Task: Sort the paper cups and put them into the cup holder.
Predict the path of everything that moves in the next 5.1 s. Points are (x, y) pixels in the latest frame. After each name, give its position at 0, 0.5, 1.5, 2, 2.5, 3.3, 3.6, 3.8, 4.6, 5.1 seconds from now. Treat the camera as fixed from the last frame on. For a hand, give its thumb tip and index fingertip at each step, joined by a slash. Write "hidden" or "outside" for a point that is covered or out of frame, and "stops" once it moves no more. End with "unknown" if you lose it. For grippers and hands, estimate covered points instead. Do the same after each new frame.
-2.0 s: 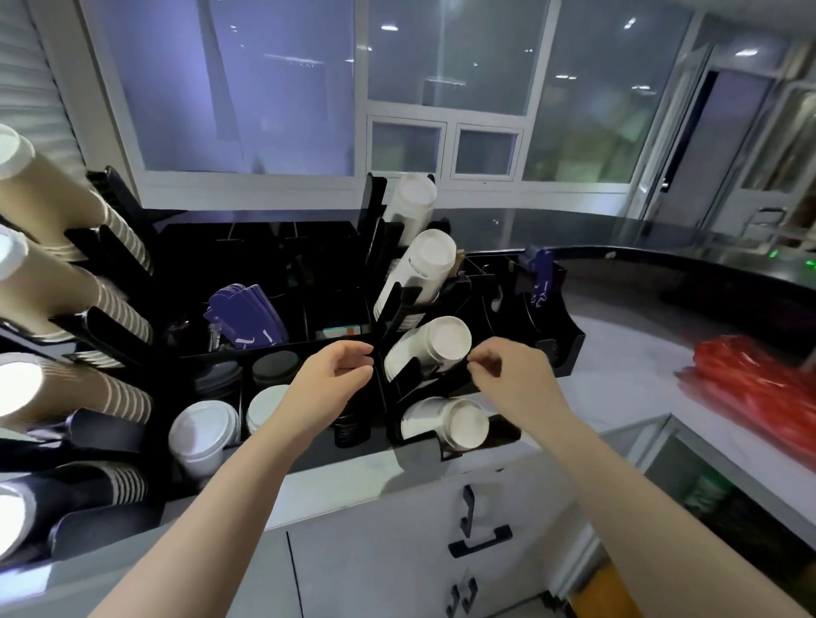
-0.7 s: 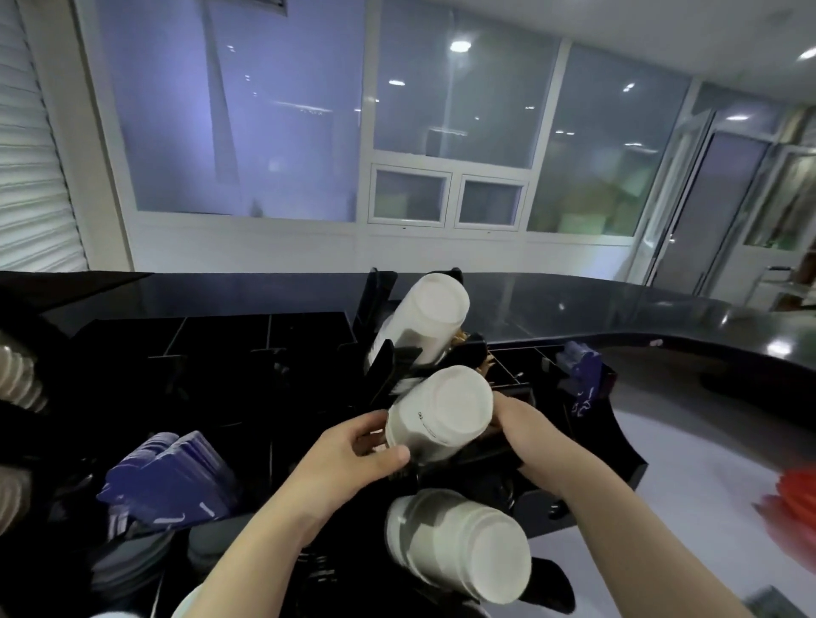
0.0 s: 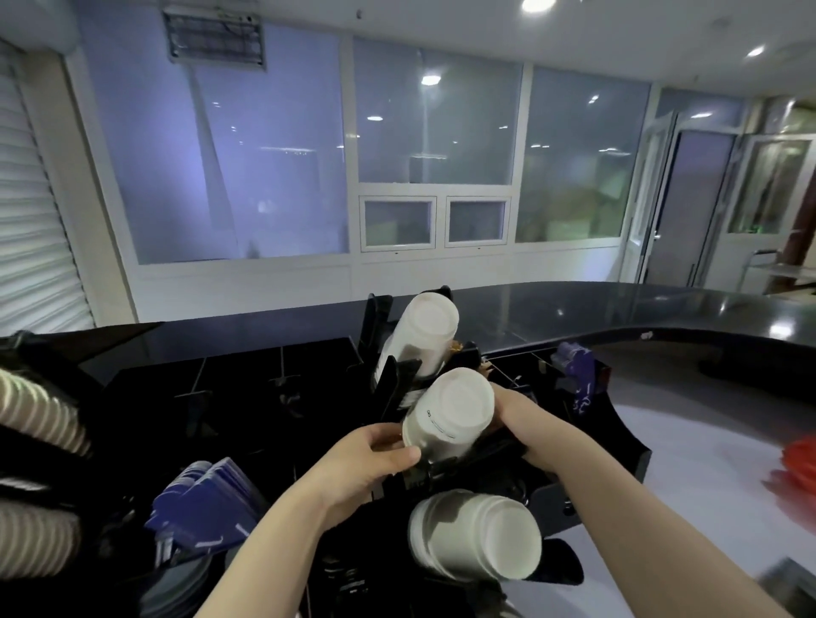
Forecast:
short stack of white paper cups: (449, 414) (468, 394) outside outside outside outside stops
left hand: (422, 461)/(421, 437) (445, 400)/(445, 392) outside outside outside (381, 551)/(386, 501) (388, 398)/(384, 356) (404, 372)/(383, 329) (402, 354)/(412, 355) (379, 310)/(394, 354)
right hand: (466, 385)/(454, 404) (504, 359)/(503, 386) outside outside/(543, 606) outside/(536, 600) (533, 485)/(521, 460) (473, 357)/(472, 336) (431, 341)/(446, 292) (417, 368)/(418, 329) (421, 370)/(413, 318)

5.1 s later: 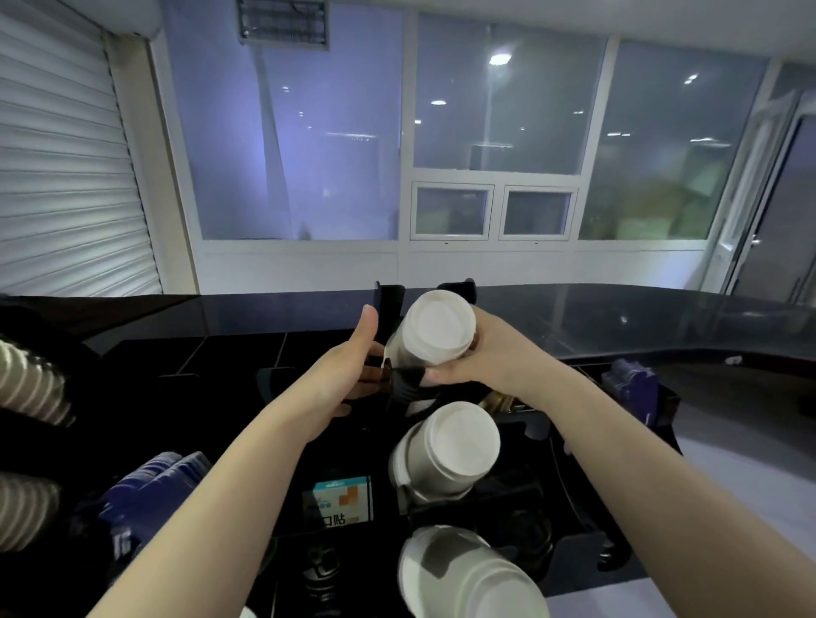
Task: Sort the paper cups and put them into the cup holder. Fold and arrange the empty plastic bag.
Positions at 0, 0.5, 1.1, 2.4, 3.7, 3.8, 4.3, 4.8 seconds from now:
short stack of white paper cups: (431, 333) (426, 316) (504, 365) (451, 445) (451, 445) (451, 445) (451, 445) hidden
left hand: (374, 303)/(400, 355) (392, 274)/(408, 347) (430, 411)/(440, 351) (414, 591)/(438, 508) outside outside outside outside
right hand: (426, 379)/(426, 315) (415, 351)/(425, 293) (514, 415)/(603, 288) (554, 579)/(541, 507) outside outside outside outside

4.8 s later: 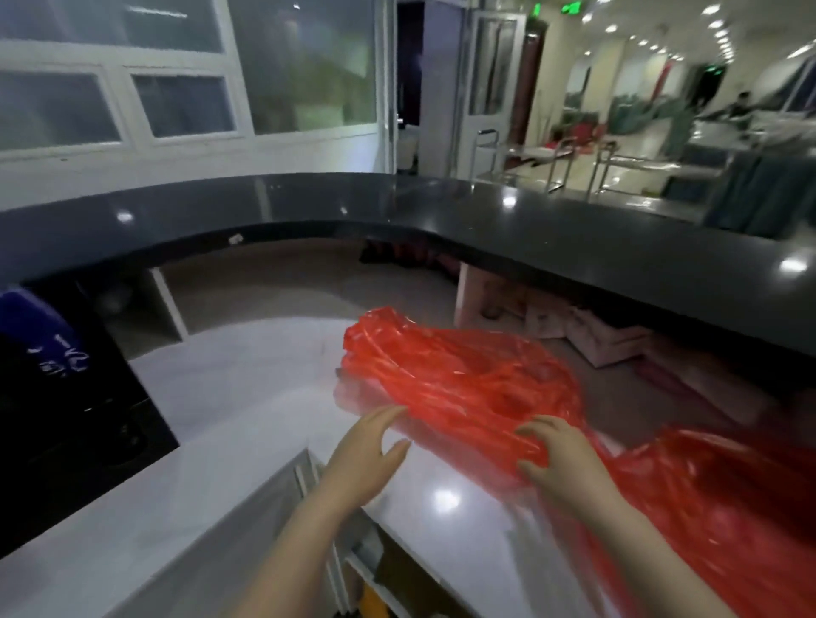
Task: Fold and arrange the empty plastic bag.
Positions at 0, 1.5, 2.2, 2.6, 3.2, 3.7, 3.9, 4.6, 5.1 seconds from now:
red plastic bag: (459, 389) (356, 326) (344, 366) (348, 367) (377, 373) (385, 361) (388, 364) (382, 335) (384, 382)
left hand: (408, 437)/(408, 401) (350, 350)/(369, 355) (322, 382)/(328, 378) (259, 398)/(263, 384) (271, 392)/(256, 359) (236, 403)/(244, 383) (234, 402)/(245, 385) (251, 357)/(248, 332) (253, 454)/(269, 414)
right hand: (518, 465)/(511, 426) (398, 363)/(392, 342) (364, 364)/(360, 361) (475, 382)/(469, 379) (513, 404)/(503, 384) (548, 382)/(541, 382) (569, 393)/(561, 387) (545, 384)/(541, 370) (482, 409)/(474, 413)

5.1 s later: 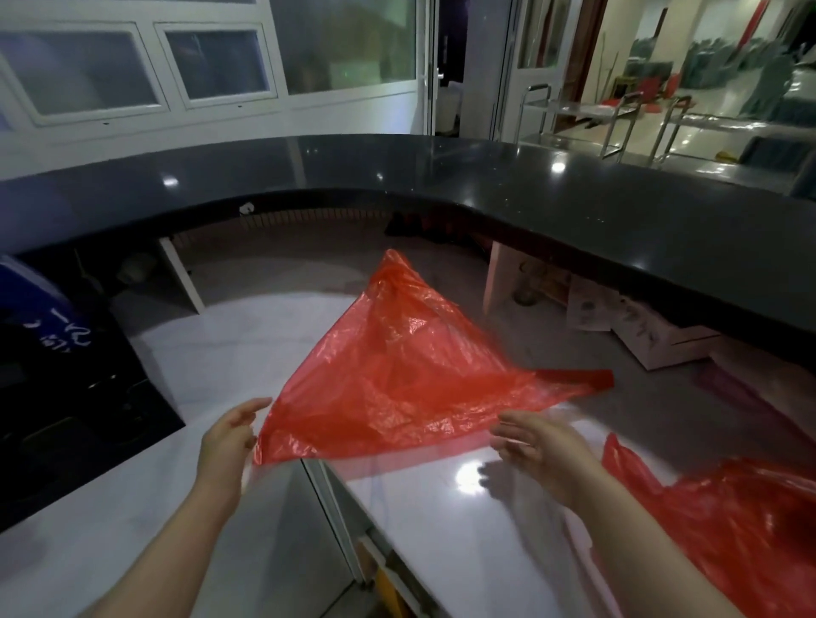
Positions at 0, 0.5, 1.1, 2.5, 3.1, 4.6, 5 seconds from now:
red plastic bag: (395, 376) (381, 374) (397, 364) (437, 386) (416, 393) (389, 378) (381, 387)
left hand: (251, 445)/(270, 402) (287, 321)/(294, 307) (339, 298)/(341, 284) (363, 274)/(368, 267) (356, 294)/(358, 295) (310, 275)/(312, 274) (310, 280)/(309, 274)
right hand: (506, 416)/(496, 419) (429, 291)/(423, 290) (401, 272)/(400, 269) (607, 322)/(629, 310) (587, 341)/(618, 323) (610, 369)/(611, 362) (590, 375)/(601, 361)

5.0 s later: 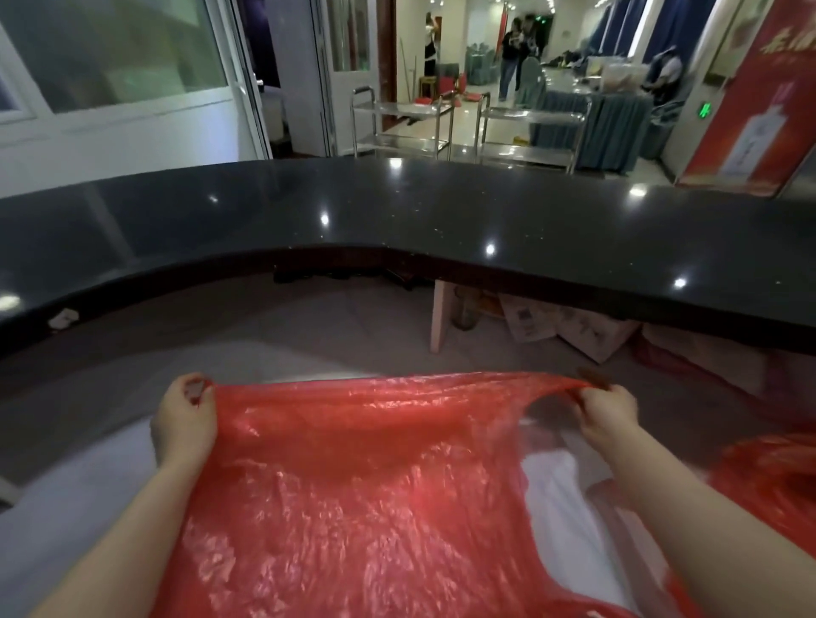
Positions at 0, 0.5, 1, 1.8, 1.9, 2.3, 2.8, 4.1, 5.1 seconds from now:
red plastic bag: (361, 497) (381, 500) (374, 505) (403, 509) (399, 494) (388, 491) (406, 508) (412, 553) (374, 576)
left hand: (206, 389)/(201, 379) (267, 377)/(266, 355) (311, 416)/(308, 384) (293, 475)/(281, 436) (299, 471)/(280, 432) (246, 493)/(240, 455) outside outside outside
right hand: (576, 396)/(576, 376) (588, 387)/(601, 382) (407, 432)/(420, 395) (415, 485)/(435, 426) (416, 473)/(432, 417) (438, 438)/(440, 396) (508, 577)/(497, 560) outside/(525, 554) (629, 573)/(619, 567)

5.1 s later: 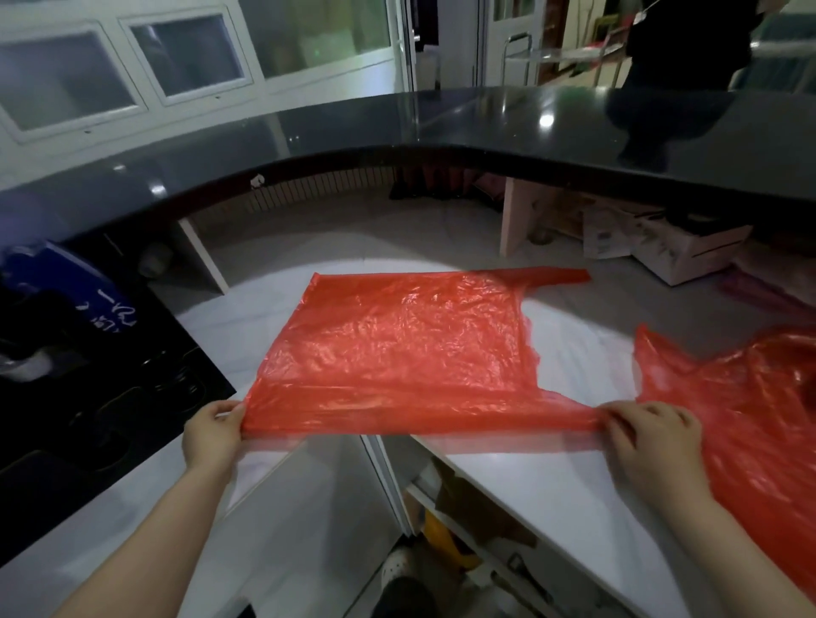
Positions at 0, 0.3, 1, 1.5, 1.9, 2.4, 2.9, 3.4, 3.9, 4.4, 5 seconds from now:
red plastic bag: (402, 354) (412, 361) (410, 362) (422, 357) (420, 336) (405, 325) (421, 349) (430, 351) (430, 360) stops
left hand: (241, 404)/(243, 406) (286, 409)/(283, 376) (332, 413)/(313, 370) (304, 445)/(312, 415) (285, 363)/(284, 362) (257, 325)/(260, 322) (279, 313)/(286, 318) (298, 372)/(299, 387) (282, 374)/(288, 390) (313, 372)/(300, 343) (376, 365)/(366, 326)
right hand: (609, 421)/(602, 416) (607, 423)/(611, 415) (484, 447)/(489, 391) (512, 432)/(508, 417) (520, 420)/(504, 415) (526, 364)/(550, 304) (542, 334)/(548, 339) (566, 367)/(576, 375) (569, 367)/(572, 376) (566, 380)/(574, 382) (547, 332)/(558, 331)

